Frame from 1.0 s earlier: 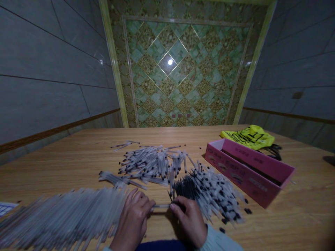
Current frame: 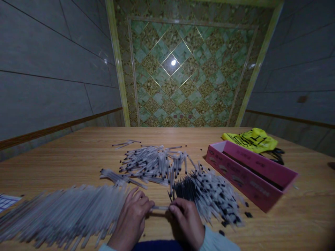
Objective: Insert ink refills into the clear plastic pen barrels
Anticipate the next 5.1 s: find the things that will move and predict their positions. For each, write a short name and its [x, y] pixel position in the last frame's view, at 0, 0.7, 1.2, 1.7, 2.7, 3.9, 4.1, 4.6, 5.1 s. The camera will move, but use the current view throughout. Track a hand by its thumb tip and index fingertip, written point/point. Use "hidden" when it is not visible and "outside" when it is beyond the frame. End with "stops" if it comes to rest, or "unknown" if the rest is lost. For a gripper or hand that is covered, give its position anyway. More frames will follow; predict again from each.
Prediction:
clear plastic pen with black tip: [160, 208] [160, 207] [162, 196] [155, 201] hidden hidden hidden hidden hidden
clear plastic pen with black tip: hidden hidden hidden hidden hidden hidden hidden [185, 172] [165, 218]
left hand: [147, 208]/[156, 210] [147, 208]/[155, 208] [145, 202]/[152, 197] [161, 206]/[164, 207] [129, 203]/[126, 196] [142, 204]/[144, 199] [143, 205]/[146, 199] [144, 206]/[146, 198] [160, 208]/[165, 219]
right hand: [173, 207]/[171, 214] [174, 200]/[174, 207] [171, 208]/[173, 217] [166, 219]/[167, 228] [188, 210]/[189, 214] [168, 189]/[166, 183] [167, 187]/[166, 184] [180, 178]/[180, 179] [183, 193]/[183, 196]

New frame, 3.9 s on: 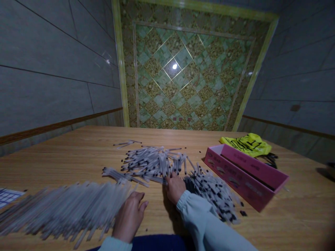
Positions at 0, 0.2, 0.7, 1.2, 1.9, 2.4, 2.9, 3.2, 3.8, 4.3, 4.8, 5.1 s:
clear plastic pen with black tip: hidden hidden [186, 171] [167, 213] [155, 201] [154, 200] [154, 201] [155, 203] [154, 200] [159, 195] [164, 202] [166, 206]
left hand: [144, 201]/[145, 196] [145, 202]/[147, 197] [146, 203]/[147, 196] [162, 204]/[166, 214] [161, 202]/[160, 202] [160, 200]/[160, 204] [159, 200]/[159, 203] [161, 203]/[160, 204] [157, 198]/[158, 197] [159, 201]/[162, 198] [155, 206]/[162, 201] [159, 209]/[163, 206]
right hand: [169, 188]/[166, 182] [167, 186]/[166, 183] [181, 178]/[180, 178] [184, 190]/[183, 194] [171, 206]/[165, 227] [167, 215]/[167, 238] [164, 222]/[167, 231] [169, 218]/[165, 241] [203, 178]/[205, 184] [195, 183]/[193, 184] [175, 198]/[179, 213] [176, 199]/[181, 216]

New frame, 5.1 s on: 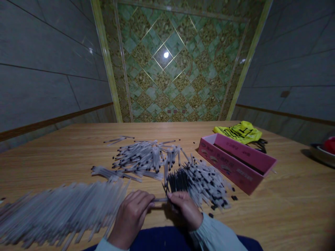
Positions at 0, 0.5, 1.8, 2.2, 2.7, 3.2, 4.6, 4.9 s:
left hand: [151, 204]/[155, 200] [148, 203]/[153, 202] [146, 203]/[152, 203] [146, 203]/[152, 203] [145, 204]/[152, 205] [148, 202]/[154, 202] [108, 189]/[106, 188] [105, 196]/[104, 198]
right hand: [168, 192]/[174, 208] [168, 200]/[168, 202] [170, 203]/[169, 204] [170, 203]/[169, 201] [171, 203]/[170, 201] [174, 189]/[173, 198] [191, 193]/[192, 196] [188, 200]/[189, 201]

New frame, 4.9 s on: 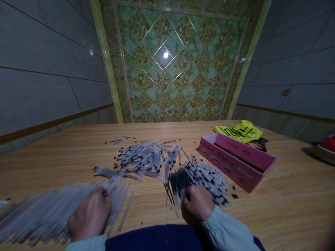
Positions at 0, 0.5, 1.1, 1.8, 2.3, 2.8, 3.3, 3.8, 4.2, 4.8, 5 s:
clear plastic pen with black tip: hidden hidden hidden [151, 180] [146, 198] [141, 195] [144, 194] [136, 192] [140, 225] [147, 195] [156, 191]
left hand: [107, 195]/[106, 197] [135, 193]/[135, 194] [139, 194]/[139, 188] [144, 193]/[145, 188] [151, 195]/[150, 191] [144, 190]/[140, 189] [150, 194]/[148, 189] [138, 187]/[137, 184] [134, 249]/[144, 241] [149, 192]/[155, 184] [151, 199]/[159, 189]
right hand: [189, 198]/[190, 200] [199, 165]/[200, 167] [159, 181]/[159, 179] [157, 184]/[159, 184] [159, 209]/[157, 223] [159, 217]/[160, 220] [196, 169]/[197, 169] [168, 195]/[167, 186] [143, 195]/[137, 195] [161, 186]/[160, 190] [170, 188]/[169, 194]

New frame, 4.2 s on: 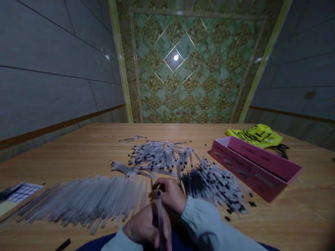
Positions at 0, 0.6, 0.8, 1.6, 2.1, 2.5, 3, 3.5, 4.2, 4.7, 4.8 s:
clear plastic pen with black tip: [161, 220] [164, 193] [171, 190] [175, 198] [175, 199] [174, 199] [174, 200] [174, 200] [174, 202] [152, 183] [152, 184]
left hand: [158, 240]/[164, 235] [166, 189]/[171, 183] [167, 197]/[173, 188] [164, 202]/[175, 195] [166, 202]/[174, 200] [162, 203]/[172, 200] [163, 204]/[172, 200] [161, 204]/[171, 199] [163, 203]/[172, 201] [152, 188]/[154, 183] [155, 186]/[153, 182]
right hand: [158, 193]/[152, 192] [177, 185]/[175, 190] [186, 188]/[183, 194] [184, 191]/[183, 205] [180, 203]/[183, 202] [182, 203]/[183, 201] [181, 202]/[183, 204] [179, 204]/[183, 200] [182, 204]/[186, 210] [210, 187]/[211, 193] [207, 191]/[207, 196]

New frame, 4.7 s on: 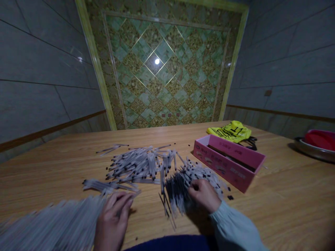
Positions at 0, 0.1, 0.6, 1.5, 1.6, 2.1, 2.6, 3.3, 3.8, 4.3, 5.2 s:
clear plastic pen with black tip: [131, 197] [131, 198] [148, 211] hidden hidden hidden hidden hidden hidden hidden hidden
clear plastic pen with black tip: hidden hidden hidden hidden hidden hidden hidden hidden [152, 186] [156, 205] [141, 206]
left hand: [131, 202]/[133, 196] [133, 200]/[133, 195] [146, 204]/[147, 201] [105, 205]/[113, 198] [100, 211]/[112, 205] [125, 210]/[135, 204] [133, 207]/[132, 216] [135, 209]/[137, 215] [137, 210]/[140, 216] [133, 208]/[135, 214] [141, 202]/[141, 199]
right hand: [192, 189]/[193, 195] [190, 194]/[190, 199] [163, 216]/[166, 225] [159, 217]/[164, 225] [161, 213]/[166, 221] [193, 168]/[194, 171] [177, 179]/[175, 177] [156, 185]/[154, 182] [158, 189]/[158, 188] [159, 211]/[162, 215] [160, 210]/[156, 215]

